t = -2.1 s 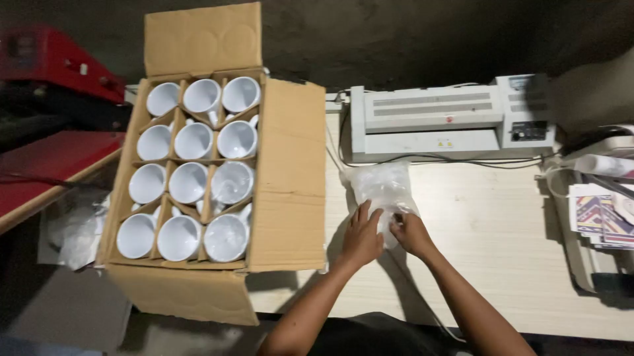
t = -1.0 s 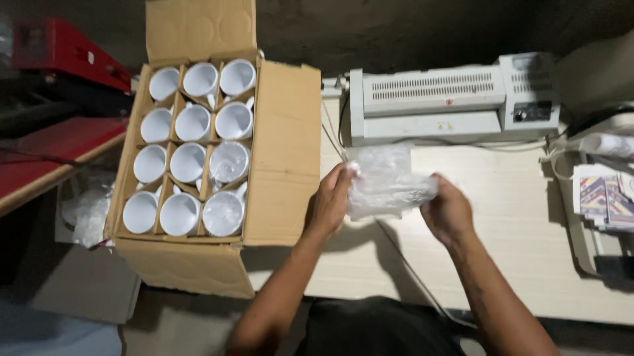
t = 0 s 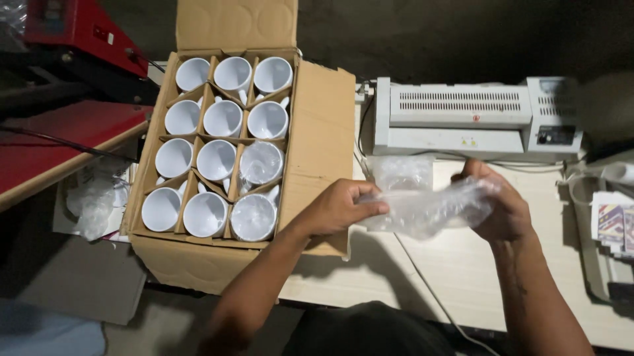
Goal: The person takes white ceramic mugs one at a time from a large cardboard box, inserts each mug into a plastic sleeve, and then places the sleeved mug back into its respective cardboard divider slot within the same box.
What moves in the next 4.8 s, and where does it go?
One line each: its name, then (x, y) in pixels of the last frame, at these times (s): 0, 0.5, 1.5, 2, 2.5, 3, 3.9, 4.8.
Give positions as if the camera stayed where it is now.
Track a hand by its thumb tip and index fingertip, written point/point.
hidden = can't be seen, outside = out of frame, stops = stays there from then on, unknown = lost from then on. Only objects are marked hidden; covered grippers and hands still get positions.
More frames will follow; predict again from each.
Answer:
white ceramic mug: (267, 121) (267, 121) (267, 121) (267, 121) (267, 121) (264, 115) (256, 104) (336, 139)
clear plastic sleeve: (431, 208) (420, 220) (376, 188) (357, 172) (217, 117) (194, 126) (178, 118) (320, 98)
left hand: (383, 207)/(387, 201) (413, 204)/(416, 198) (353, 176)/(340, 145) (317, 190)/(335, 176) (187, 152)/(172, 110) (165, 146)/(148, 106) (145, 140)/(113, 91) (292, 164)/(298, 105)
right hand: (490, 183)/(479, 194) (411, 213)/(402, 180) (379, 248)/(382, 161) (380, 213)/(378, 163) (276, 99)/(268, 89) (258, 126)/(265, 99) (248, 128)/(249, 79) (347, 165)/(360, 113)

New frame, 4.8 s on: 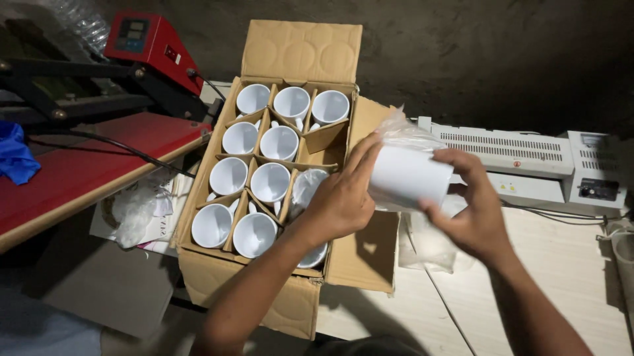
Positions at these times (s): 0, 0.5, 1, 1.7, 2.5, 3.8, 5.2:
white ceramic mug: (411, 178) (411, 167) (447, 174) (454, 216) (431, 221) (436, 231) (409, 209)
clear plastic sleeve: (401, 138) (424, 155) (466, 180) (467, 231) (450, 243) (444, 238) (432, 204)
left hand: (363, 197)/(378, 143) (424, 218)/(463, 194) (429, 225)/(445, 204) (416, 201)/(403, 173) (415, 214)/(422, 194) (402, 205)/(423, 198) (367, 181)/(409, 182)
right hand: (423, 205)/(440, 156) (403, 212)/(424, 177) (437, 212)/(488, 186) (444, 270)/(477, 241) (435, 283)/(439, 253) (480, 260)/(510, 213) (463, 236)/(475, 193)

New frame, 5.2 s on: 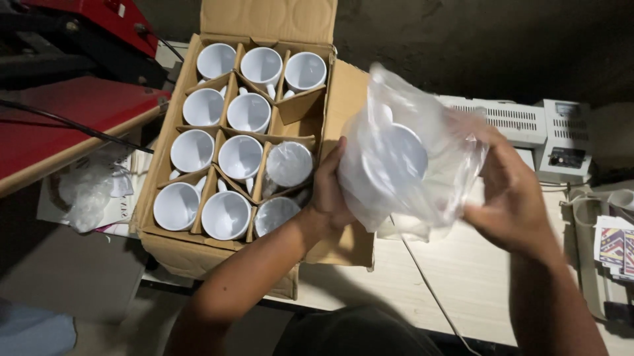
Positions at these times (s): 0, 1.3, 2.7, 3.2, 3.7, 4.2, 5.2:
white ceramic mug: (384, 166) (376, 155) (291, 99) (290, 107) (290, 109) (308, 118) (308, 118)
clear plastic sleeve: (408, 158) (376, 157) (292, 101) (291, 109) (291, 109) (306, 119) (306, 119)
clear plastic sleeve: hidden hidden hidden hidden hidden (424, 198) (434, 211)
left hand: (340, 136)/(385, 138) (340, 135)/(373, 137) (266, 90)/(267, 86) (262, 105)/(266, 90) (267, 106)/(277, 95) (351, 129)/(361, 120) (402, 208)/(417, 187)
right hand: (439, 189)/(453, 143) (409, 157)/(401, 166) (283, 72)/(299, 64) (265, 91)/(282, 56) (277, 118)/(295, 77) (442, 241)/(434, 245) (439, 228)/(444, 225)

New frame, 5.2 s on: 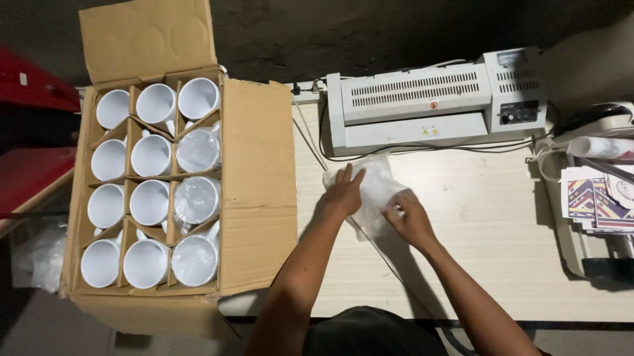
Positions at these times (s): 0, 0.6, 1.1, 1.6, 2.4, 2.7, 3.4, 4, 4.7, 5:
white ceramic mug: (199, 98) (199, 98) (199, 98) (199, 98) (199, 98) (199, 98) (205, 88) (184, 51) (268, 126) (334, 128)
clear plastic sleeve: (379, 193) (424, 182) (359, 156) (281, 180) (208, 148) (210, 165) (191, 166) (207, 150) (223, 132) (318, 144)
left hand: (350, 195)/(363, 170) (431, 195)/(423, 145) (323, 139)/(336, 141) (192, 145)/(241, 152) (186, 157)/(168, 137) (176, 179)/(178, 160) (177, 186)/(176, 161) (183, 180)/(176, 148) (244, 183)/(246, 159) (314, 214)/(337, 225)
right hand: (385, 211)/(391, 206) (459, 182)/(455, 175) (413, 137)/(406, 141) (345, 113)/(337, 133) (253, 196)/(246, 128) (193, 123)/(209, 121) (188, 117)/(212, 111) (176, 34)/(186, 41) (292, 153)/(279, 133) (348, 161)/(342, 150)

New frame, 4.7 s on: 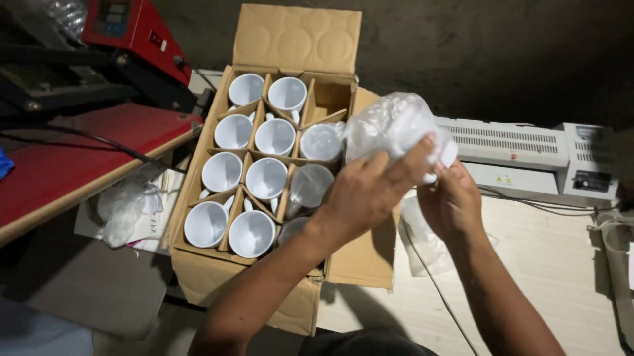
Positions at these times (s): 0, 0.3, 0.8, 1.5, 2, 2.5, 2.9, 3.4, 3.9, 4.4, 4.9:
white ceramic mug: (411, 136) (436, 156) (445, 171) (426, 157) (407, 156) (394, 153) (381, 139) (395, 148) (393, 151) (383, 138) (361, 143)
clear plastic sleeve: (394, 131) (444, 162) (444, 194) (432, 178) (411, 168) (407, 136) (400, 122) (390, 141) (393, 156) (382, 146) (360, 147)
left hand: (396, 176)/(431, 154) (447, 219)/(487, 229) (389, 130)/(391, 112) (400, 140)/(410, 137) (360, 127)/(402, 127) (346, 128)/(391, 126) (336, 130)/(378, 121) (350, 135)/(401, 137) (355, 134)/(400, 136) (337, 128)/(381, 125) (324, 103)/(361, 107)
right hand: (439, 163)/(426, 144) (448, 187)/(439, 177) (426, 208)/(443, 181) (414, 188)/(412, 177) (430, 141)/(439, 116) (474, 82)/(497, 45) (546, 95)/(533, 49) (403, 122)/(411, 104) (425, 99)/(422, 102) (415, 131)/(415, 117) (393, 162)/(353, 108)

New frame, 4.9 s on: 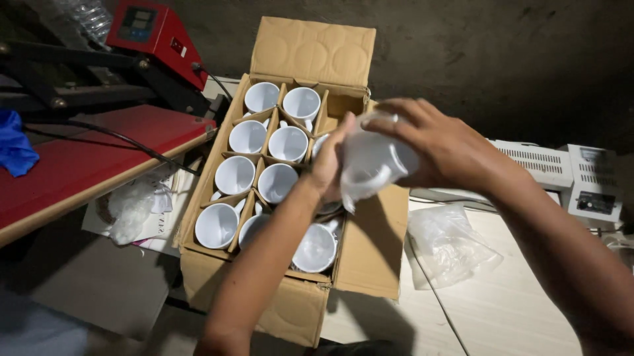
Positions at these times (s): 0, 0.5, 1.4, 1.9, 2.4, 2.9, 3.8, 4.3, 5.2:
white ceramic mug: (376, 156) (340, 105) (344, 110) stops
clear plastic sleeve: (374, 160) (338, 107) (344, 110) stops
clear plastic sleeve: (449, 245) (449, 245) (449, 245) (453, 240) (472, 249) (470, 255) (494, 253) (508, 266) (555, 264)
left hand: (343, 115)/(378, 121) (299, 119)/(298, 109) (337, 131)/(338, 119) (505, 321)/(509, 300) (444, 271)/(447, 246) (445, 264)/(454, 231) (463, 262)/(469, 252) (481, 259)/(483, 253) (488, 226)/(494, 220)
right hand: (409, 177)/(373, 121) (348, 125)/(336, 81) (450, 181)/(450, 183) (444, 262)/(446, 241) (444, 246)/(442, 238) (459, 277)/(461, 261) (505, 284)/(499, 275) (513, 264)/(506, 261) (537, 278)/(553, 261)

